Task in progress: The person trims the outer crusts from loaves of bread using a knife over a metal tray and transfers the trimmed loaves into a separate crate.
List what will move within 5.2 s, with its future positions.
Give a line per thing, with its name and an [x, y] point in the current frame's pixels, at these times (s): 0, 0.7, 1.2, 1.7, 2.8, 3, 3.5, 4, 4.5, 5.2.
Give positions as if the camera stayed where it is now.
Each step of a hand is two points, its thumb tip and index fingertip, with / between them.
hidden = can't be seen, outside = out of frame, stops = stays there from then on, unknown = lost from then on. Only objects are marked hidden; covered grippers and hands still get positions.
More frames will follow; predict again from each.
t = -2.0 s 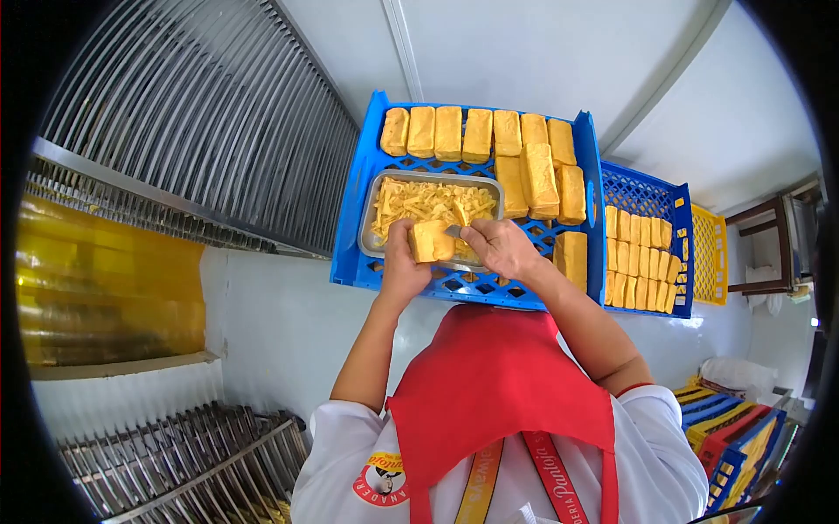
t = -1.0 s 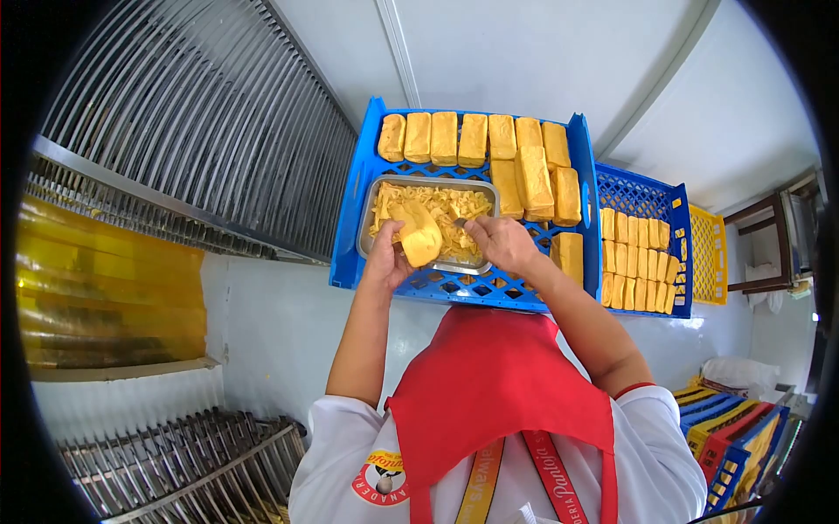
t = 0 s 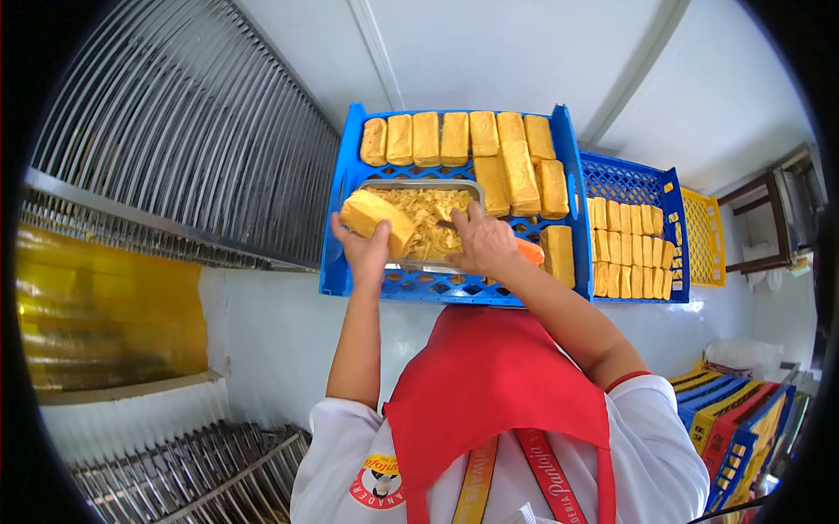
orange-handled knife: [519, 248] [616, 197] [673, 262] [671, 228] [665, 298] [637, 320] [599, 209] [573, 199] [595, 220] [543, 200]
yellow bread loaf: [378, 221] [531, 188] [633, 266] [594, 232] [582, 174] [582, 174] [582, 174] [562, 174] [563, 168] hidden
yellow bread loaf: [520, 174] [609, 169] [667, 257] [670, 218] [664, 226] stops
yellow bread loaf: [557, 254] [557, 254] [557, 254] [557, 254] [557, 254] [557, 254] [557, 254] [557, 254] [556, 242] [500, 223]
left hand: [384, 219]/[344, 215] [550, 194]/[526, 165] [649, 271]/[633, 246] [602, 239]/[594, 223] [622, 192]/[621, 180] [591, 205]/[574, 179] [599, 245]/[593, 203] [589, 247]/[596, 216] [580, 238]/[558, 218] [500, 232]/[499, 196]
right hand: [449, 251]/[462, 215] [604, 204]/[619, 177] [667, 265]/[672, 260] [667, 231]/[675, 224] [672, 273]/[663, 282] [631, 294]/[628, 299] [590, 198]/[592, 192] [561, 187]/[566, 173] [587, 194]/[586, 198] [558, 201]/[561, 213]

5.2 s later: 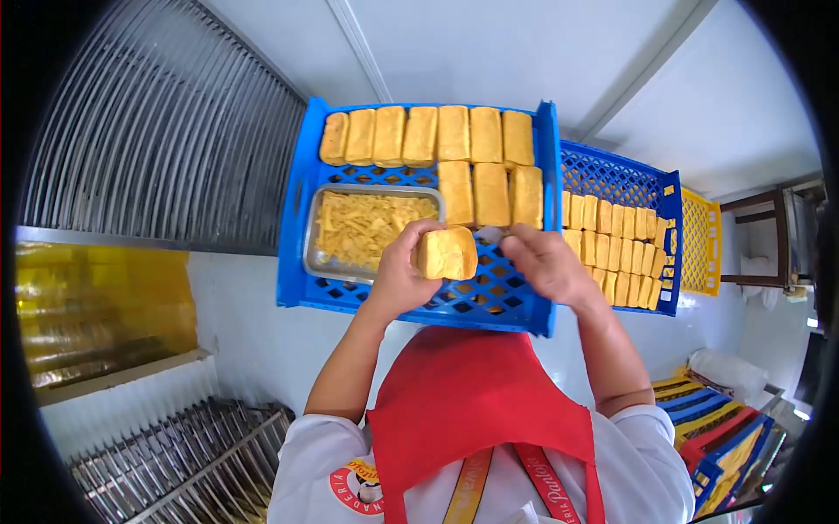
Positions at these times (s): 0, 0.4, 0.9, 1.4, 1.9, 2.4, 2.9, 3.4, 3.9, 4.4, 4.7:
orange-handled knife: [496, 236] [387, 242] [392, 287] [410, 303] [372, 250] [364, 254] [394, 253] [477, 268] [501, 272] [447, 302] [427, 252]
metal tray of crust trimmings: [370, 233] [370, 233] [370, 233] [370, 233] [370, 233] [370, 233] [370, 233] [370, 233] [370, 233] [388, 248] [389, 251]
yellow bread loaf: [447, 253] [365, 240] [360, 248] [349, 244] [341, 248] [334, 239] [328, 230] [411, 128] stops
yellow bread loaf: [455, 193] [455, 193] [455, 193] [455, 193] [455, 193] [455, 193] [455, 193] [455, 193] [460, 198] [442, 163] [391, 233]
left hand: [442, 269]/[442, 229] [357, 262]/[335, 231] [362, 265]/[323, 249] [350, 259]/[317, 245] [316, 230]/[341, 225] [314, 232]/[316, 218] [308, 228]/[300, 216] [414, 133]/[389, 100] [479, 207]/[441, 176] [432, 159]/[433, 164] [371, 205]/[391, 217]
right hand: [511, 241]/[516, 251] [390, 250]/[410, 264] [368, 256]/[385, 276] [372, 240]/[388, 281] [373, 257]/[390, 268] [362, 258]/[383, 272] [364, 264]/[400, 264] [459, 275]/[476, 264] [479, 289]/[488, 276] [427, 312]/[437, 298] [426, 259]/[444, 264]

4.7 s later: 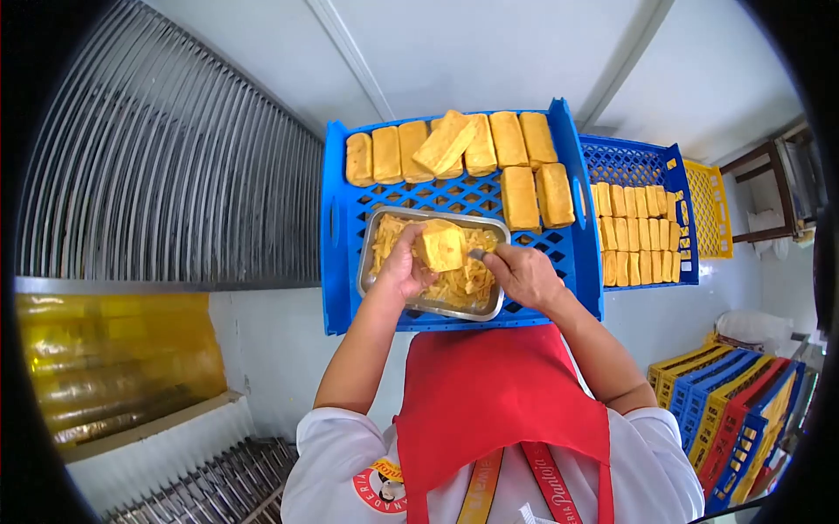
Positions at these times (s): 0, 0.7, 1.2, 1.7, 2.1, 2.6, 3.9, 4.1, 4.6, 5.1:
orange-handled knife: [482, 257] [469, 287] [476, 264] [454, 256] [470, 260] [469, 258] [547, 305] [521, 276] [449, 261] [476, 256]
yellow bread loaf: [440, 245] [418, 243] [407, 232] [435, 260] [416, 243] [420, 244] [503, 132] stops
yellow bread loaf: [520, 198] [520, 198] [520, 198] [520, 198] [520, 198] [520, 198] [522, 191] [490, 207] [427, 256] [408, 239]
left hand: [420, 219]/[439, 229] [395, 221]/[415, 228] [410, 242]/[392, 215] [428, 269]/[427, 239] [413, 262]/[417, 235] [422, 261]/[430, 244] [533, 197]/[498, 165] [491, 188]/[492, 190] [416, 228]/[430, 236] [416, 258]/[404, 221]
right hand: [484, 264]/[499, 266] [444, 292]/[467, 288] [465, 267]/[484, 269] [451, 256]/[468, 263] [447, 274]/[477, 275] [436, 279]/[474, 271] [504, 299]/[518, 296] [511, 272]/[522, 278] [441, 265]/[459, 263] [460, 266]/[484, 267]

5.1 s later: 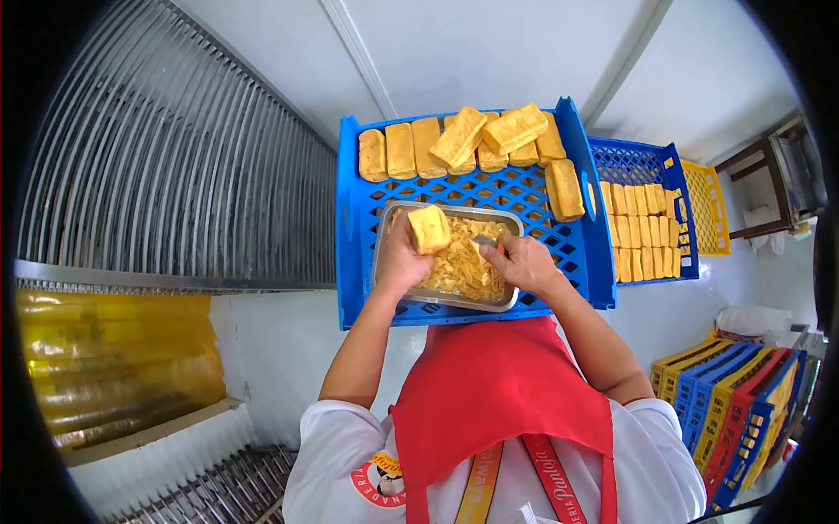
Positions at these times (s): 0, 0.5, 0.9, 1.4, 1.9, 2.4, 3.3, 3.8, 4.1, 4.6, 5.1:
orange-handled knife: [496, 245] [480, 248] [517, 265] [540, 279] [546, 283] [513, 245] [494, 257] [498, 251] [508, 248] [506, 253] [551, 240]
yellow bread loaf: [427, 229] [459, 244] [402, 168] [423, 133] stops
yellow bread loaf: [564, 190] [564, 190] [564, 190] [564, 190] [548, 198] [459, 243] [434, 234] [443, 247] [449, 253] [447, 245] [425, 229]
left hand: [435, 249]/[424, 211] [453, 258]/[456, 225] [421, 191]/[388, 154] [515, 139]/[503, 112] [549, 188]/[532, 166] [451, 215]/[454, 217] [436, 243]/[406, 210] [440, 256]/[435, 229] [444, 261]/[444, 235] [441, 259]/[440, 229] [420, 227]/[422, 206]
right hand: [481, 255]/[503, 257] [469, 250]/[488, 258] [496, 281]/[512, 265] [524, 284]/[535, 273] [539, 282]/[546, 285] [492, 240]/[510, 244] [475, 259]/[498, 275] [473, 244]/[496, 253] [472, 250]/[497, 252] [479, 266]/[509, 254] [542, 240]/[550, 233]

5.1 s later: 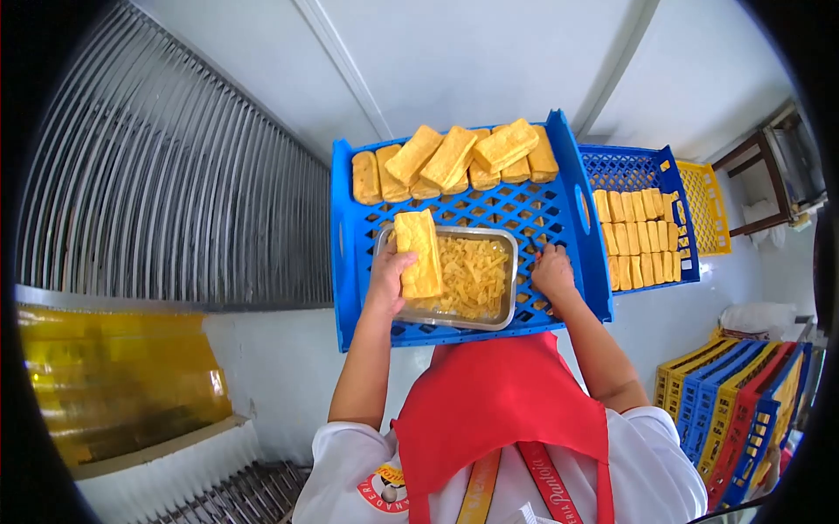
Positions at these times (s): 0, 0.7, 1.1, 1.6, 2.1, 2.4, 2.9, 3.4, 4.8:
orange-handled knife: [545, 255] hidden hidden hidden [561, 290] [561, 290] [561, 290] hidden [548, 261]
yellow bread loaf: [448, 157] [449, 157] [463, 160] [461, 153] [556, 82] [677, 98] [639, 205] [609, 172] [598, 176]
yellow bread loaf: [506, 144] [506, 144] [511, 146] [490, 152] [587, 86] [690, 103] [647, 208] [620, 173] [611, 177]
yellow bread loaf: [413, 155] [413, 155] [429, 158] [431, 161] [514, 90] [648, 93] [621, 207] [593, 175] [632, 174]
yellow bread loaf: [418, 253] [399, 135] [400, 146] [401, 161] [470, 89] [622, 78] [607, 203] [578, 170] [622, 172]
left hand: [411, 252]/[414, 230] [404, 145]/[393, 111] [440, 194]/[412, 134] [424, 171]/[388, 146] [481, 101]/[462, 75] [650, 100]/[625, 70] [621, 204]/[605, 201] [591, 173]/[579, 169] [399, 173]/[377, 155]
right hand: [537, 256]/[544, 249] [438, 189]/[438, 150] [487, 150]/[527, 130] [490, 170]/[515, 149] [583, 107]/[603, 94] [687, 119]/[694, 115] [651, 212]/[654, 215] [619, 177]/[625, 177] [554, 298]/[546, 282]

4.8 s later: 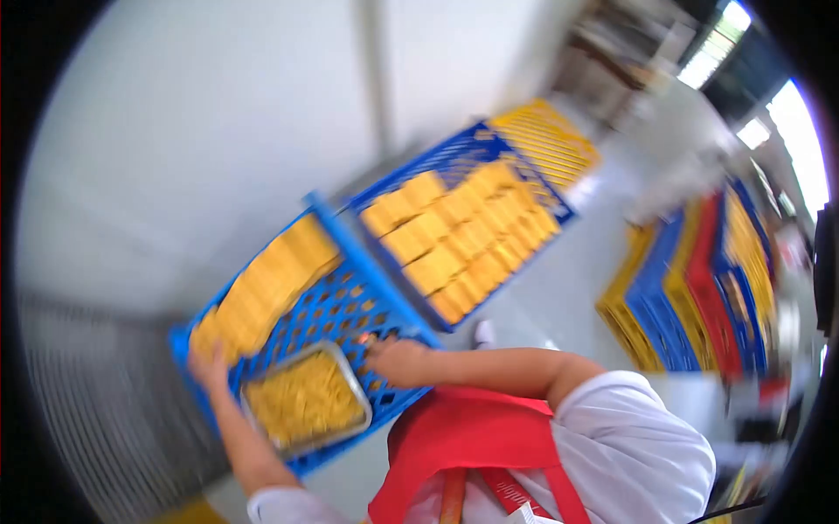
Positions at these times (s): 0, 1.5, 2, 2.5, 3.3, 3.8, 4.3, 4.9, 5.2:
orange-handled knife: [372, 342] [376, 319] [358, 354] [304, 414] [274, 408] [279, 392] [303, 405] [311, 400] [311, 407]
pair of yellow bread loaves: [212, 341] [227, 352] [240, 381] [269, 426] [291, 428] [291, 427] [285, 418] [265, 407] [263, 410]
left hand: [218, 340]/[198, 332] [237, 350]/[194, 336] [255, 411]/[183, 382] [288, 455]/[216, 433] [308, 470]/[229, 428] [289, 463]/[240, 411] [244, 421]/[269, 401] [223, 414]/[251, 398] [217, 416]/[242, 400]
right hand: [392, 377]/[377, 366] [382, 349]/[371, 327] [312, 352]/[322, 356] [273, 438]/[302, 426] [264, 425]/[283, 415] [270, 416]/[295, 407] [276, 439]/[291, 424] [285, 437]/[303, 417] [284, 439]/[299, 421]

